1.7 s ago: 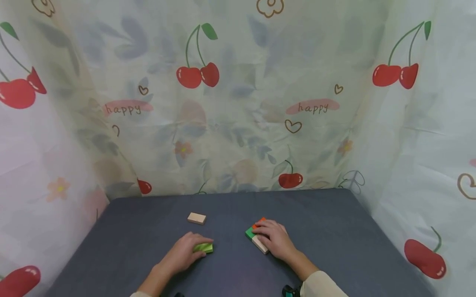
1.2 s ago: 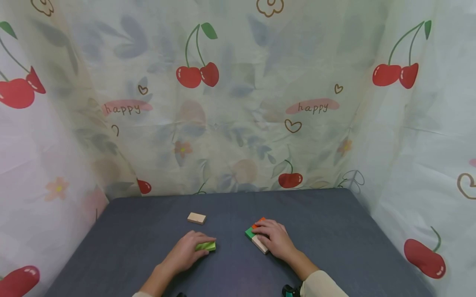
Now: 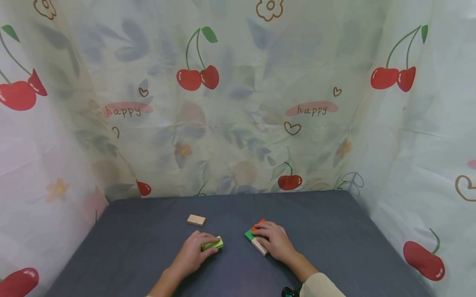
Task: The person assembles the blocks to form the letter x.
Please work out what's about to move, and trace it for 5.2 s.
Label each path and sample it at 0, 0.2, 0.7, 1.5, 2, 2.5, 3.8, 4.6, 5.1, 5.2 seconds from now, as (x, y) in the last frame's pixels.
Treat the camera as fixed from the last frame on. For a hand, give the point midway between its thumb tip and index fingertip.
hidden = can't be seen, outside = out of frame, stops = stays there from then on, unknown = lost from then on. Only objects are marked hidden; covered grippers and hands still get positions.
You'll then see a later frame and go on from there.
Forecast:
lime green block: (213, 244) (215, 243) (220, 242) (228, 241) (230, 243) (233, 243) (239, 241) stops
left hand: (220, 241) (222, 241) (227, 239) (234, 238) (237, 239) (239, 240) (245, 237) stops

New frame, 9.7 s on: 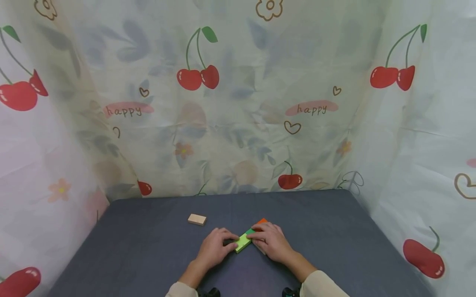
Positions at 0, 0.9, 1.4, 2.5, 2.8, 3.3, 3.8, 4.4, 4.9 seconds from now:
left hand: (239, 238) (228, 223) (225, 222) (215, 220) (212, 220) (209, 220) (208, 220) (208, 220) (205, 219)

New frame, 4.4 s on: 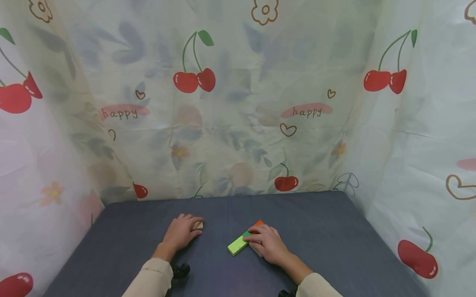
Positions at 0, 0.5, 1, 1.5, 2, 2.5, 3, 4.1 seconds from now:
plain wooden block: (196, 224) (196, 225) (196, 225) (198, 227) (198, 226) (199, 225) (200, 224) (209, 220)

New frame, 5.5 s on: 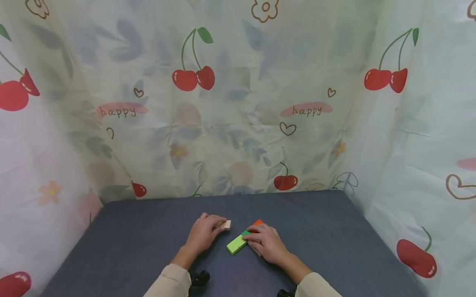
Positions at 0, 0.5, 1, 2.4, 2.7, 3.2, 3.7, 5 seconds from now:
plain wooden block: (224, 225) (228, 227) (231, 229) (235, 230) (235, 230) (236, 230) (237, 228) (238, 226)
left hand: (226, 221) (231, 223) (233, 224) (237, 226) (237, 229) (239, 232) stops

